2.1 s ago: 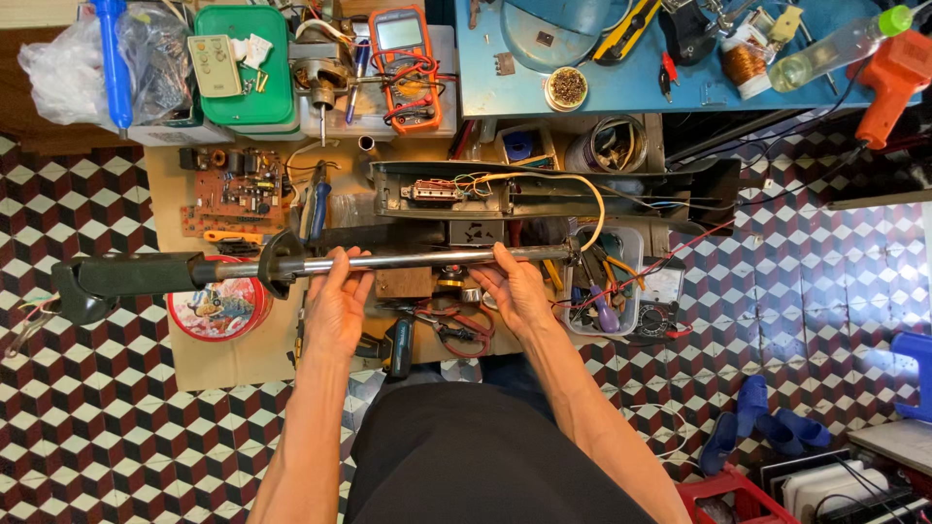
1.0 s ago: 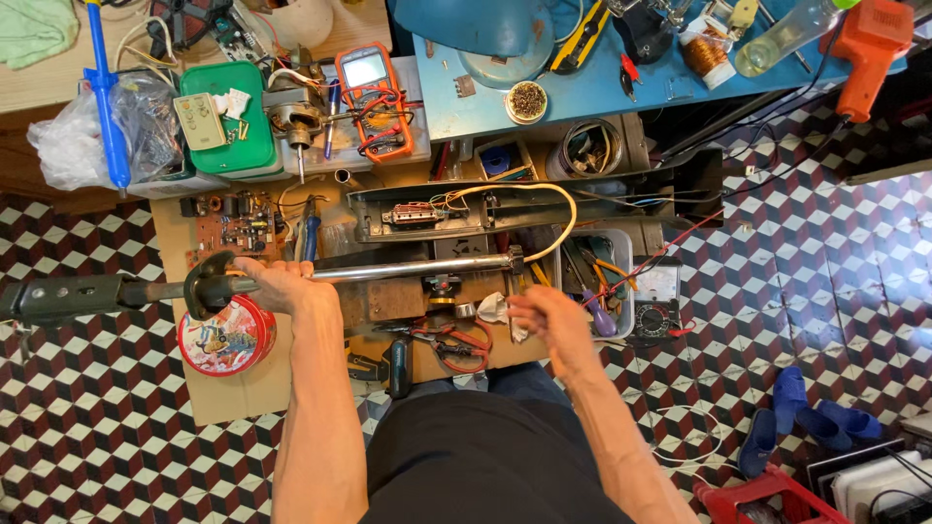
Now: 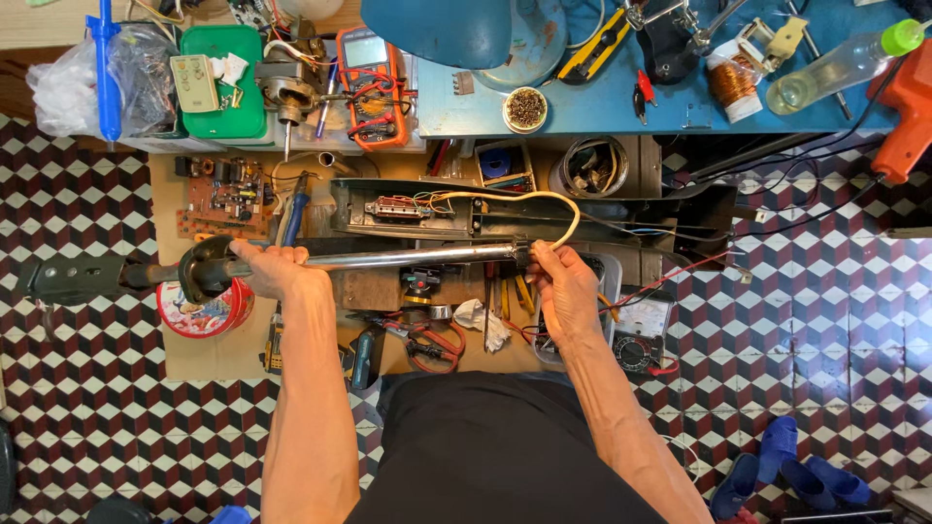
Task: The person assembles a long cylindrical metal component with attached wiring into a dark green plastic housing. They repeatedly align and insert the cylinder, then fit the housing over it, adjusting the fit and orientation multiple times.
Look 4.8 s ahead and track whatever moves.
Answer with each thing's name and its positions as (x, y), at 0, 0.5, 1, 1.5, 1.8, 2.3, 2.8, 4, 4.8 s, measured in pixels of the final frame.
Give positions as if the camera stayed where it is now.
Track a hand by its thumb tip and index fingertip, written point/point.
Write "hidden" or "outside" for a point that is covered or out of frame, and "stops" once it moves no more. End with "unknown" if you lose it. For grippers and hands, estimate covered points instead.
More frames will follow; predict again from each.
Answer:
chrome fan pole with dark green head and attached wiring: (313, 262) (307, 268) (308, 269) (308, 269) (303, 271) (317, 242) (315, 238) (366, 254) (327, 341)
left hand: (232, 244)/(260, 236) (222, 246)/(251, 246) (223, 250)/(256, 259) (218, 251)/(253, 255) (217, 251)/(251, 253) (262, 227)/(278, 234) (285, 218)/(294, 217) (354, 234)/(362, 236) (56, 387)/(23, 364)
right hand: (544, 247)/(543, 250) (537, 251)/(530, 252) (534, 243)/(531, 252) (536, 243)/(533, 251) (540, 241)/(533, 251) (550, 218)/(547, 230) (564, 241)/(561, 237) (357, 284)/(356, 231) (385, 318)/(385, 280)

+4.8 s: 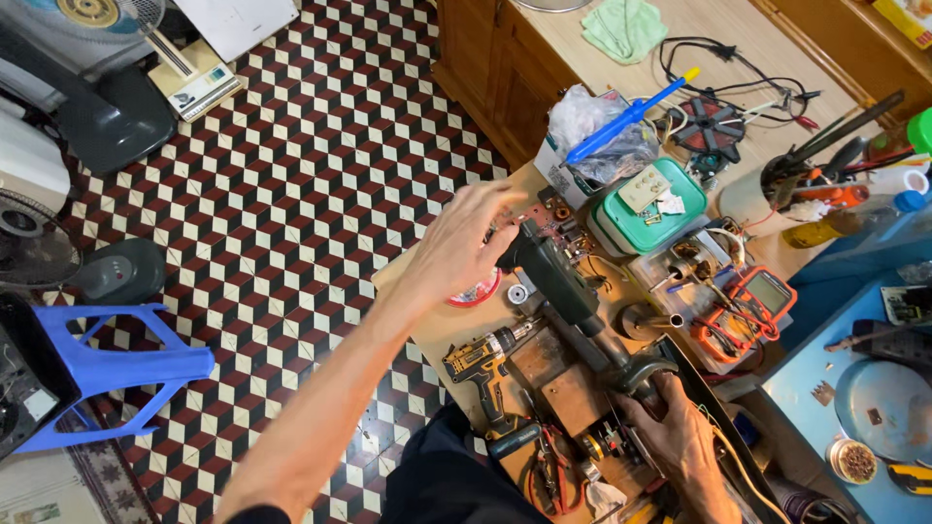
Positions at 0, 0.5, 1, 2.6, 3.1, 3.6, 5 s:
chrome fan pole with dark green head and attached wiring: (663, 412) (668, 416) (664, 386) (576, 322) (573, 318) (605, 322) (673, 355)
left hand: (512, 232)/(516, 197) (489, 246)/(491, 234) (496, 216)/(492, 211) unknown
right hand: (627, 404)/(651, 380) (637, 413)/(658, 390) (641, 393)/(655, 371) (543, 288)/(539, 290) (545, 286)/(540, 287) (578, 286)/(575, 287) (632, 319)/(649, 314)

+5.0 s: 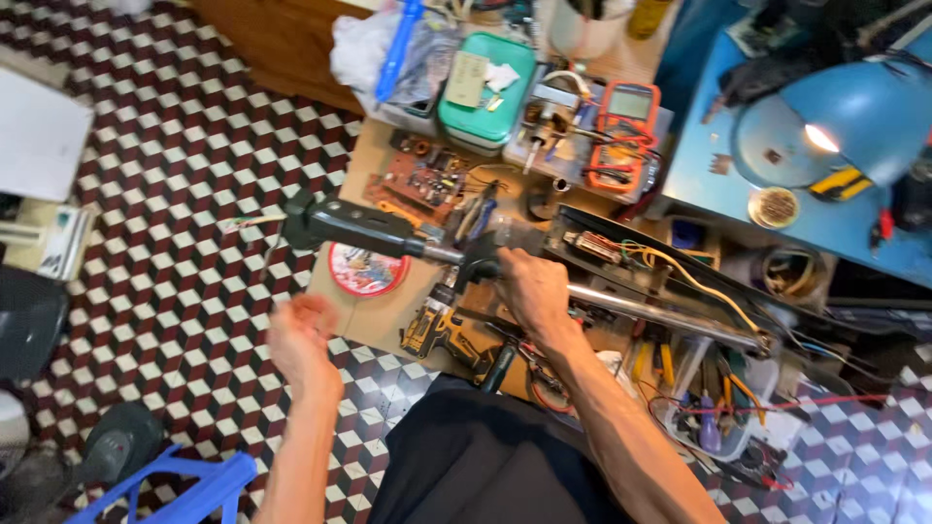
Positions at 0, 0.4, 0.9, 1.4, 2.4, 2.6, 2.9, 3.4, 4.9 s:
chrome fan pole with dark green head and attached wiring: (553, 287) (542, 287) (546, 283) (544, 245) (521, 249) (528, 247) (547, 247) (541, 253) (580, 245)
left hand: (302, 298)/(325, 289) (433, 269)/(442, 247) (440, 247)/(452, 254) (446, 200)/(464, 202) (428, 192)/(439, 196) (432, 196)/(445, 200) (443, 183)/(453, 203) (407, 190)/(420, 212) (471, 189)/(482, 199)
right hand: (502, 281)/(511, 267) (495, 280)/(498, 272) (495, 275)/(497, 263) (537, 347)/(551, 318) (759, 340)/(747, 338) (763, 335)/(761, 324) (774, 325)/(768, 316) (762, 309)/(758, 288) (803, 303)/(806, 287)

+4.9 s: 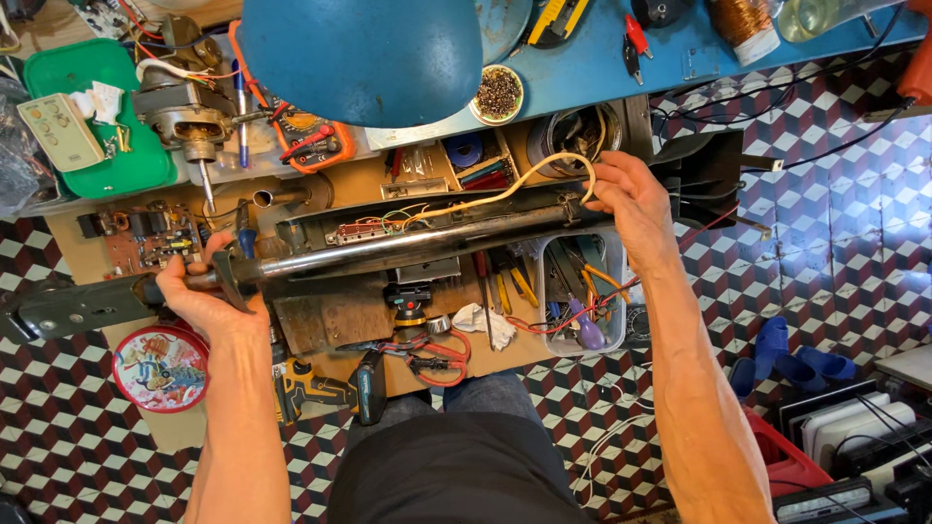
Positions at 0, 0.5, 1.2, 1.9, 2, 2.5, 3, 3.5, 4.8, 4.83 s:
chrome fan pole with dark green head and attached wiring: (328, 258) (313, 246) (318, 234) (331, 234) (333, 234) (337, 235) (327, 243) (317, 248) (328, 235) (327, 235)
left hand: (172, 259)/(200, 258) (162, 251)/(192, 245) (164, 240)/(200, 227) (201, 239)/(252, 234) (204, 235)/(261, 242) (218, 236)/(264, 239) (215, 236)/(255, 232) (210, 242)/(243, 231) (205, 228)/(233, 211) (204, 228)/(232, 212)
right hand: (600, 184)/(605, 156) (578, 199)/(585, 186) (584, 204)/(588, 194) (583, 197)/(587, 188) (584, 197)/(587, 188) (584, 196)/(587, 189) (580, 199)/(582, 202) (527, 206)/(534, 194) (500, 248)/(500, 233) (518, 246)/(519, 232)

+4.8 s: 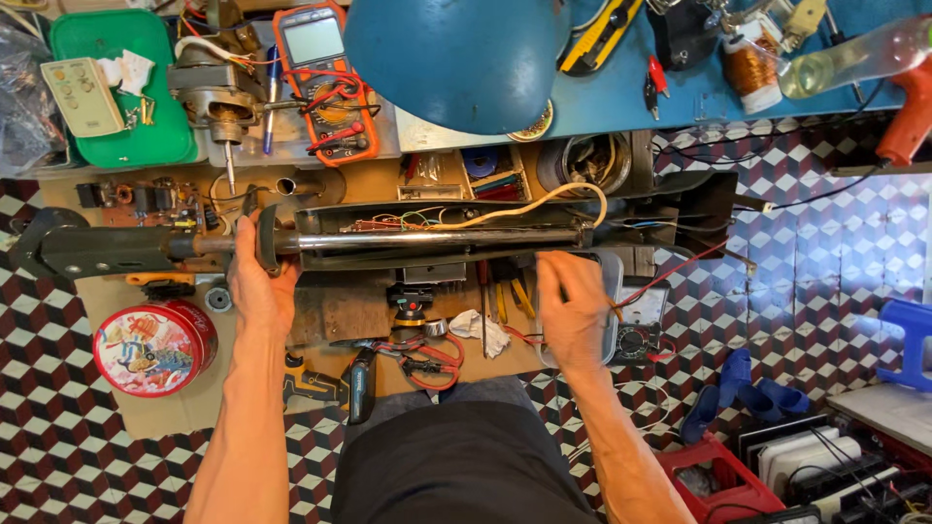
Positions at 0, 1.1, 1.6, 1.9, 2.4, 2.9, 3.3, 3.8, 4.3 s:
chrome fan pole with dark green head and attached wiring: (354, 240) (349, 244) (353, 240) (371, 240) (390, 238) (395, 236) (409, 237) (396, 242) (369, 229)
left hand: (238, 224)/(263, 210) (228, 237)/(260, 226) (231, 256)/(242, 252) (299, 298)/(300, 300) (555, 247)/(561, 223) (548, 240)/(553, 222) (551, 241)/(557, 222) (542, 241)/(549, 222) (530, 260)/(547, 216)
right hand: (548, 264)/(549, 251) (588, 245)/(593, 239) (586, 240)/(591, 236) (593, 243)/(598, 241) (596, 242)/(601, 239) (622, 237)/(624, 231) (626, 240)/(630, 228) (632, 234)/(633, 225) (591, 231)/(592, 229)

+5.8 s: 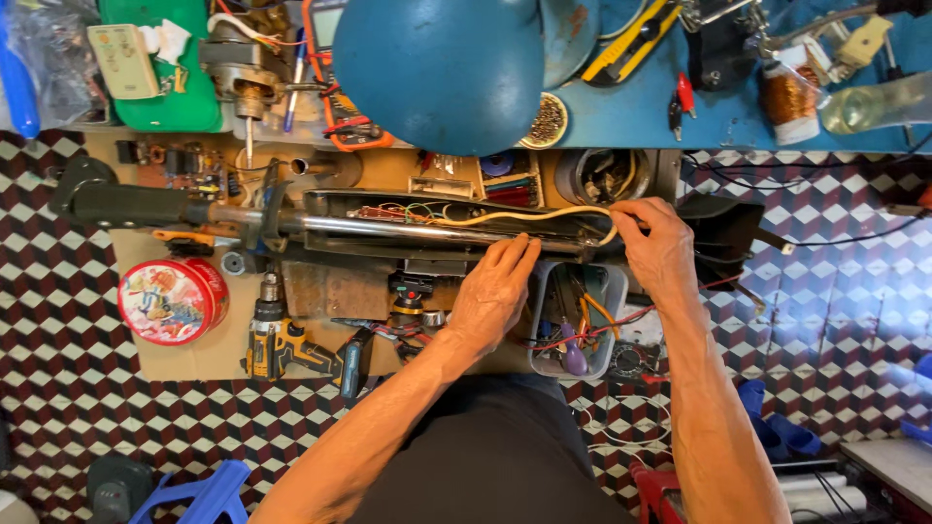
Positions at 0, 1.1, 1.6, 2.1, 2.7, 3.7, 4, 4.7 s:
left hand: (519, 288)/(535, 241) (516, 288)/(530, 238) (516, 286)/(528, 238) (513, 284)/(527, 235) (505, 263)/(513, 232) (511, 246)/(518, 224) (513, 248)/(520, 227) (505, 251)/(512, 229)
right hand: (614, 216)/(614, 207) (598, 233)/(600, 220) (614, 249)/(617, 220) (577, 258)/(598, 247) (580, 263)/(600, 258) (590, 263)/(599, 246) (592, 263)/(600, 247) (603, 253)/(603, 242)

